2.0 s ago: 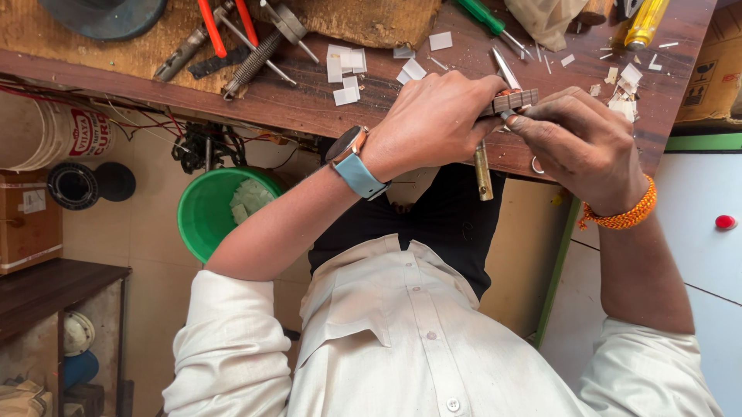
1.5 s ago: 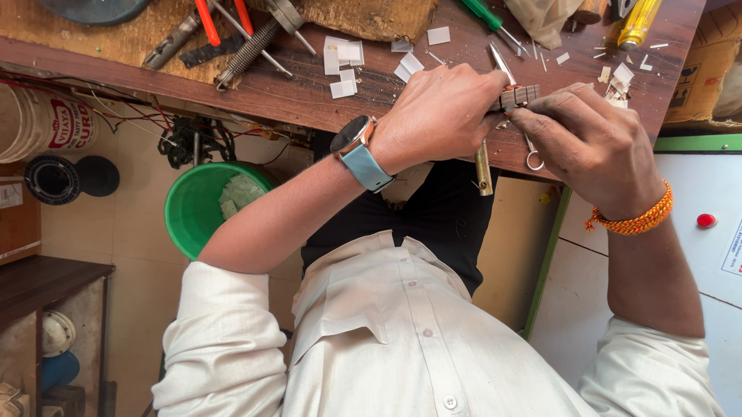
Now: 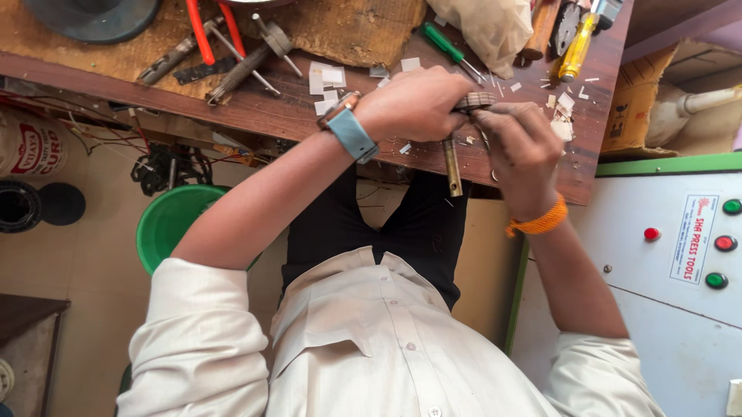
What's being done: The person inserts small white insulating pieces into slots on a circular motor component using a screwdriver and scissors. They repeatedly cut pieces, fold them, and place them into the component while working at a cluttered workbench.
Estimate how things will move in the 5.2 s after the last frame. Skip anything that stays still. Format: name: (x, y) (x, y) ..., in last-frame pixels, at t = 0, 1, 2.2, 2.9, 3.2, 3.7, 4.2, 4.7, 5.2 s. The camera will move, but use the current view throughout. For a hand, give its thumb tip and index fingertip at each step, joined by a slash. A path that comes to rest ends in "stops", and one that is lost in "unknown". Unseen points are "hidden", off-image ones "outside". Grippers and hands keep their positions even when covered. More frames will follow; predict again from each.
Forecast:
round motor stator with brass shaft: (471, 103) (448, 97) (462, 113) (466, 117) (456, 92) (438, 117) (426, 110) (441, 125) (444, 132)
green-handled screwdriver: (456, 54) (456, 54) (456, 54) (456, 54) (456, 54) (456, 54) (456, 54) (456, 54) (520, 36)
left hand: (460, 121)/(460, 113) (450, 125)/(445, 75) (455, 129)/(454, 102) (455, 134)/(457, 107) (445, 109)/(439, 81) (417, 112)/(433, 65) (430, 129)/(406, 103) (425, 138)/(447, 87) (441, 155)/(451, 102)
right hand: (483, 123)/(484, 111) (453, 107)/(470, 76) (467, 131)/(483, 119) (465, 132)/(478, 136) (493, 146)/(492, 149) (475, 119)/(484, 103) (471, 136)/(471, 131) (473, 72)/(463, 56) (496, 41)/(524, 22)

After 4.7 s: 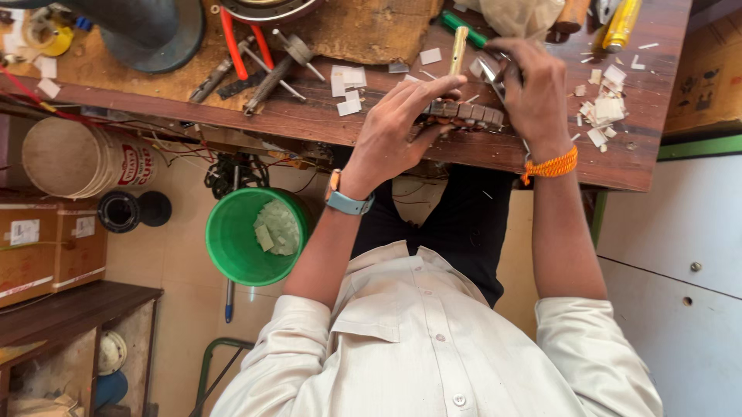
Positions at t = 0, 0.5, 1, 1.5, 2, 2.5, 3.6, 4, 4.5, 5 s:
round motor stator with brass shaft: (459, 115) (462, 122) (463, 107) (438, 111) (466, 89) (473, 86) (487, 84) (488, 84) stops
green-handled screwdriver: (475, 38) (542, 10) (579, 31) (422, 13) (662, 102) (528, 74) (554, 76) (562, 75) (558, 60) (554, 53)
left hand: (446, 129)/(459, 75) (462, 145)/(466, 90) (468, 122)/(461, 89) (431, 131)/(440, 90) (458, 106)/(465, 66) (467, 108)/(470, 69) (477, 100)/(485, 67) (476, 103)/(480, 75) stops
right hand: (499, 56)/(487, 40) (519, 20)/outside (587, 38)/(588, 11) (429, 16)/(415, 0) (686, 107)/(662, 82) (505, 71)/(537, 55) (549, 79)/(566, 54) (555, 77)/(570, 54) (544, 52)/(554, 41) (540, 53)/(547, 42)

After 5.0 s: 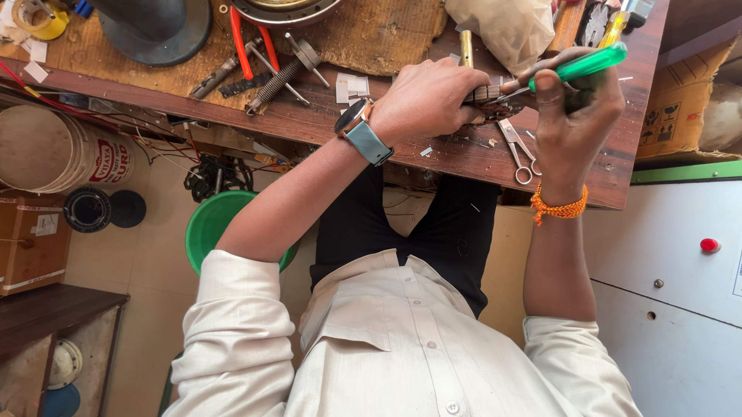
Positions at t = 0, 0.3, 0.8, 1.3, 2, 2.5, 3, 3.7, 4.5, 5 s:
round motor stator with brass shaft: (488, 97) (489, 95) (473, 103) (470, 105) (471, 105) (478, 97) (482, 84) (475, 111) (459, 143) (448, 152)
green-handled screwdriver: (556, 75) (544, 107) (563, 117) (565, 103) (545, 93) (551, 66) (530, 75) (553, 53) (517, 59) (517, 59)
left hand: (470, 115)/(479, 95) (473, 112)/(483, 91) (464, 120)/(477, 83) (462, 122)/(475, 80) (466, 130)/(473, 87) (470, 115)/(472, 84) (474, 101)/(470, 66) (471, 120)/(481, 88) (450, 153)/(467, 125) (436, 157)/(453, 133)
right hand: (542, 75)/(545, 66) (527, 100)/(542, 92) (551, 115)/(561, 102) (552, 102)/(559, 87) (524, 91)/(540, 72) (521, 58)/(532, 60) (508, 62)/(524, 66) (536, 61)/(546, 68) (471, 158)/(479, 127) (444, 166)/(445, 118)

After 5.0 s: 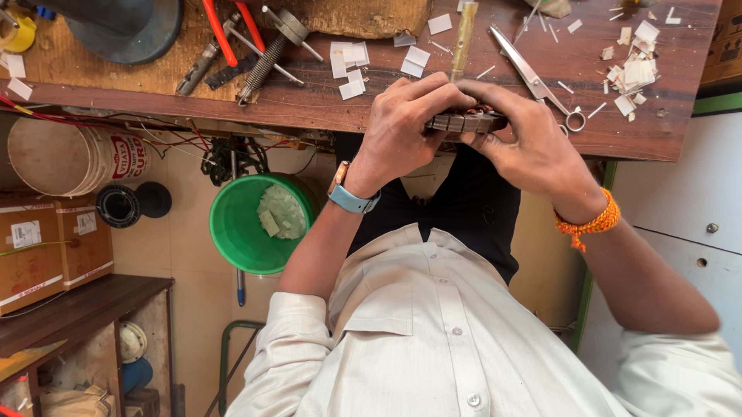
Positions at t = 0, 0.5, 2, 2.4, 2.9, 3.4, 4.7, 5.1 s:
round motor stator with brass shaft: (464, 122) (455, 112) (479, 99) (483, 98) (477, 105) (488, 96) (501, 94) (492, 86)
left hand: (451, 127)/(468, 100) (457, 124)/(455, 94) (478, 111)/(482, 78) (476, 114)/(484, 79) (466, 128)/(483, 64) (477, 118)/(492, 80) (488, 116)/(502, 81) (478, 112)/(495, 74)
right hand: (461, 138)/(458, 82) (514, 38)/(498, 30) (496, 107)/(499, 105) (504, 109)/(499, 102) (498, 116)/(500, 113) (497, 110)/(503, 109) (518, 120)/(507, 109) (504, 117)/(491, 104)

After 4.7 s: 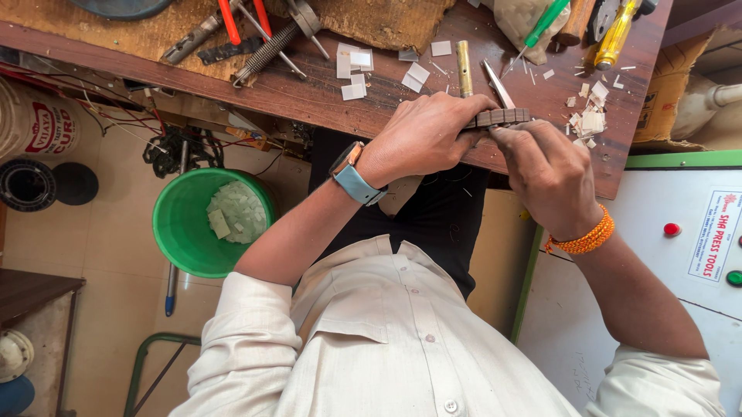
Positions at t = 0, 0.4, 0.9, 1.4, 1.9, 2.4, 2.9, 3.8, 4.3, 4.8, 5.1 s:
round motor stator with brass shaft: (494, 118) (487, 109) (483, 107) (478, 143) (483, 158) (488, 166) (470, 159) (462, 160) (463, 156) (480, 113) (489, 125)
green-handled screwdriver: (533, 38) (533, 38) (533, 38) (533, 38) (533, 38) (533, 38) (533, 38) (533, 38) (533, 38) (533, 38) (559, 21)
left hand: (479, 137)/(494, 108) (471, 131)/(489, 100) (469, 128)/(483, 95) (473, 169)/(493, 123) (473, 175)/(480, 141) (475, 187)/(484, 151) (447, 176)/(481, 143) (453, 176)/(459, 145) (454, 173)/(457, 146) (449, 130)/(468, 91) (475, 147)/(497, 100)
right hand: (506, 143)/(500, 131) (496, 138)/(488, 124) (490, 131)/(481, 118) (468, 153)/(491, 112) (481, 164)/(505, 139) (482, 171)/(499, 155) (482, 167)/(500, 137) (468, 178)/(481, 162) (473, 169)/(486, 156) (567, 26)/(561, 30) (537, 14)/(553, 10)

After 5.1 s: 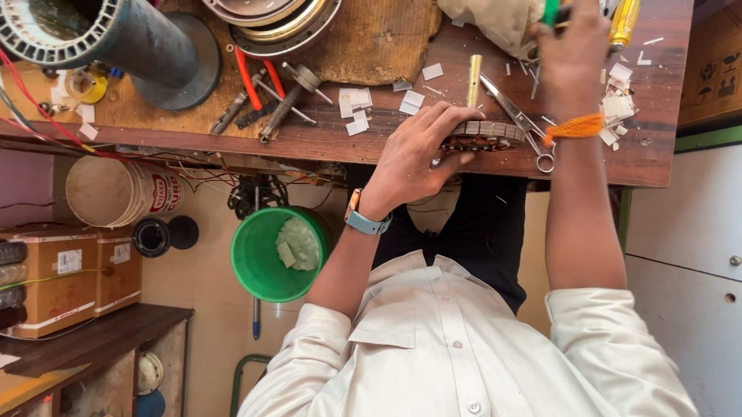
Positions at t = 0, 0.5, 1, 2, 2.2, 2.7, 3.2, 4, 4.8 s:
round motor stator with brass shaft: (478, 136) (483, 132) (480, 131) (484, 129) (481, 130) (483, 133) (482, 138) (498, 130) (482, 148)
green-handled screwdriver: (550, 19) (604, 135) (550, 127) (564, 131) (570, 132) (566, 123) (532, 140) (559, 71) (441, 79)
left hand: (470, 158)/(478, 111) (468, 147)/(479, 108) (477, 154)/(479, 111) (482, 150)/(485, 108) (482, 151)/(481, 108) (484, 152)/(485, 117) (483, 155)/(496, 108) (482, 140)/(501, 106) (478, 163)/(484, 126)
right hand: (531, 15)/(550, 7) (641, 120)/(625, 106) (560, 133)/(618, 85) (549, 131)/(623, 90) (555, 132)/(634, 97) (547, 126)/(606, 97) (516, 143)/(552, 117) (555, 85)/(565, 32) (507, 161)/(491, 130)

